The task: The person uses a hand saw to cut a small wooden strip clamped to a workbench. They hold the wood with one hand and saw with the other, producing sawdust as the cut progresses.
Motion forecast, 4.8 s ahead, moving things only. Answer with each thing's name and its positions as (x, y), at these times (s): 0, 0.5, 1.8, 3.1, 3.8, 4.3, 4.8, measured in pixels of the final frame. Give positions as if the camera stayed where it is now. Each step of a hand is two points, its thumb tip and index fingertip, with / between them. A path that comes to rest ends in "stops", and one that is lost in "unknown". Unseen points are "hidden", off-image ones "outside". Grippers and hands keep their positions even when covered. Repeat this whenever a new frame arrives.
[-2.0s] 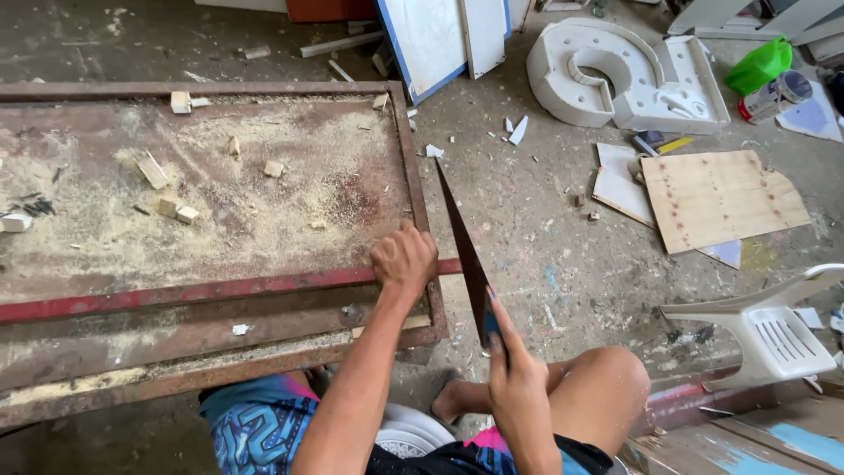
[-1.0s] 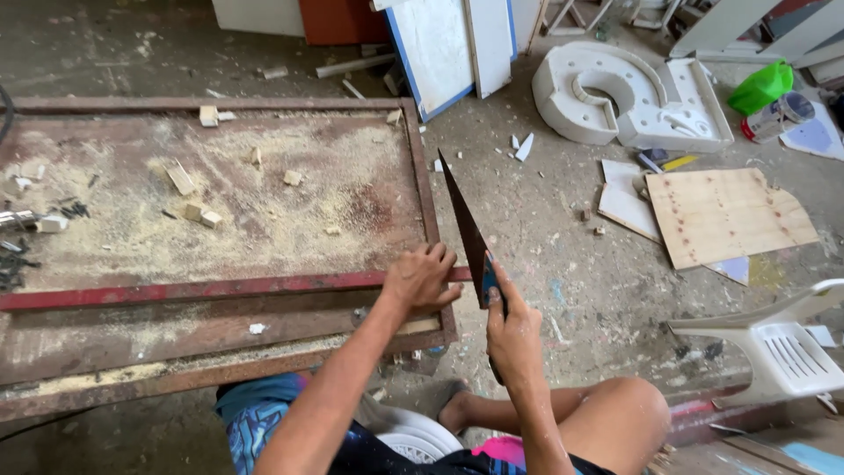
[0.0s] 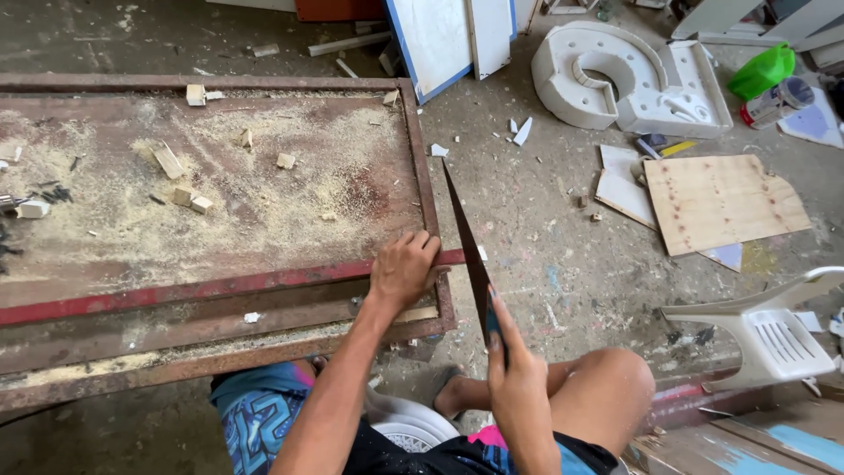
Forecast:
hand saw with blue handle: (477, 274) (544, 346) (530, 358) (525, 336) (506, 310) (526, 340) (486, 266)
left hand: (432, 253)/(431, 256) (429, 261)/(430, 258) (449, 266)/(433, 261) (446, 265)/(434, 262) (451, 271)/(431, 260) (433, 259)/(432, 261) (432, 261)/(432, 260)
right hand: (493, 342)/(495, 292) (579, 442)/(584, 384) (541, 375)/(534, 320) (555, 370)/(543, 320) (532, 336)/(524, 294) (578, 401)/(562, 349) (506, 296)/(500, 256)

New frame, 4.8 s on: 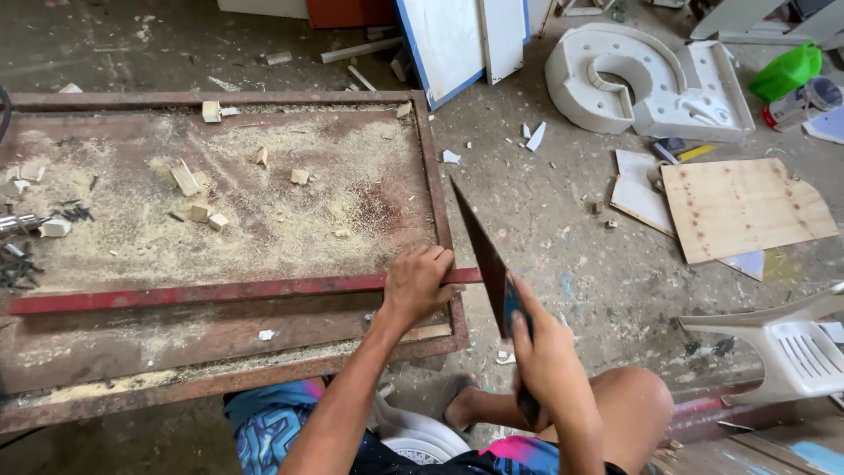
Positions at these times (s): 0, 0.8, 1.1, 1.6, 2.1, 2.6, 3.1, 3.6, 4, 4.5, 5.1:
hand saw with blue handle: (498, 288) (494, 276) (525, 353) (497, 283) (498, 281) (512, 316) (489, 269) (517, 320) (540, 340) (494, 274) (486, 258)
left hand: (443, 277)/(443, 277) (454, 278)/(445, 274) (474, 286)/(442, 279) (451, 285)/(442, 271) (477, 276)/(445, 270) (436, 246)/(434, 266) (437, 252)/(436, 273) (439, 248)/(438, 268) (440, 253)/(440, 270) (437, 249)/(437, 270) (446, 251)/(439, 272)
right hand: (519, 320)/(513, 277) (513, 308)/(505, 264) (559, 418)/(553, 360) (507, 297)/(496, 264) (520, 328)/(527, 282) (538, 382)/(547, 331) (498, 306)/(504, 264) (551, 393)/(563, 342) (567, 388)/(575, 335) (513, 324)/(519, 280) (505, 308)/(513, 270)

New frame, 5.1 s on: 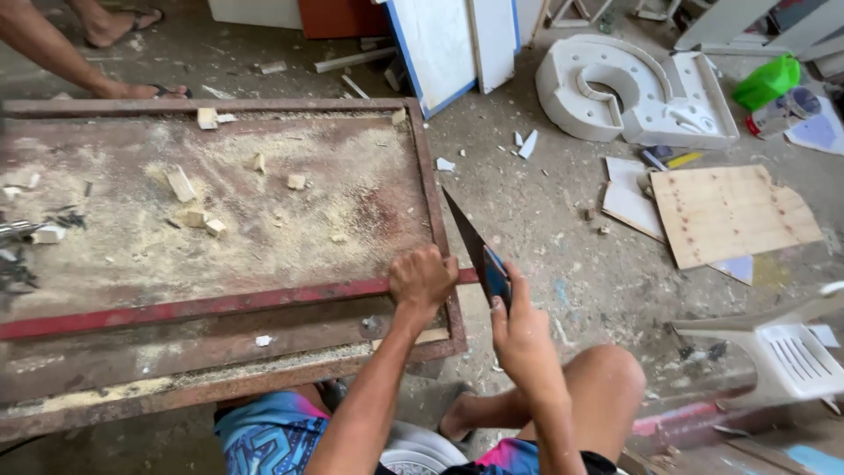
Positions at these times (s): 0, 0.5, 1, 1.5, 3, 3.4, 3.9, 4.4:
hand saw with blue handle: (484, 264) (511, 284) (518, 274) (510, 277) (493, 270) (563, 376) (498, 278) (574, 369)
long red wooden strip: (237, 302) (271, 304) (272, 322) (264, 319) (244, 321) (257, 315) (247, 325) (256, 319)
left hand: (444, 259)/(437, 280) (461, 261)/(460, 278) (454, 310)/(436, 287) (434, 304)/(411, 288) (420, 264)/(415, 286) stops
right hand: (504, 313)/(511, 276) (525, 327)/(534, 285) (547, 309)/(548, 273) (527, 325)/(538, 281) (509, 312)/(512, 274) (621, 465)/(623, 402) (515, 313)/(515, 273) (636, 439)/(632, 376)

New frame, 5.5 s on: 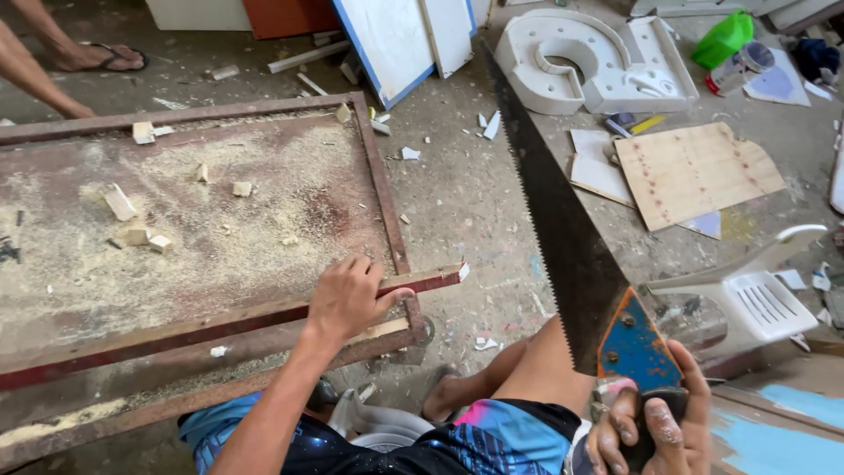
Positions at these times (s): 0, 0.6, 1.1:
hand saw with blue handle: (580, 264) (581, 277) (575, 283)
long red wooden strip: (231, 325) (252, 336) (241, 346)
left hand: (412, 294)/(372, 287) (408, 328)/(352, 307) (400, 342)/(346, 319)
right hand: (657, 400)/(675, 345) (674, 438)/(678, 375) (664, 435)/(670, 374)

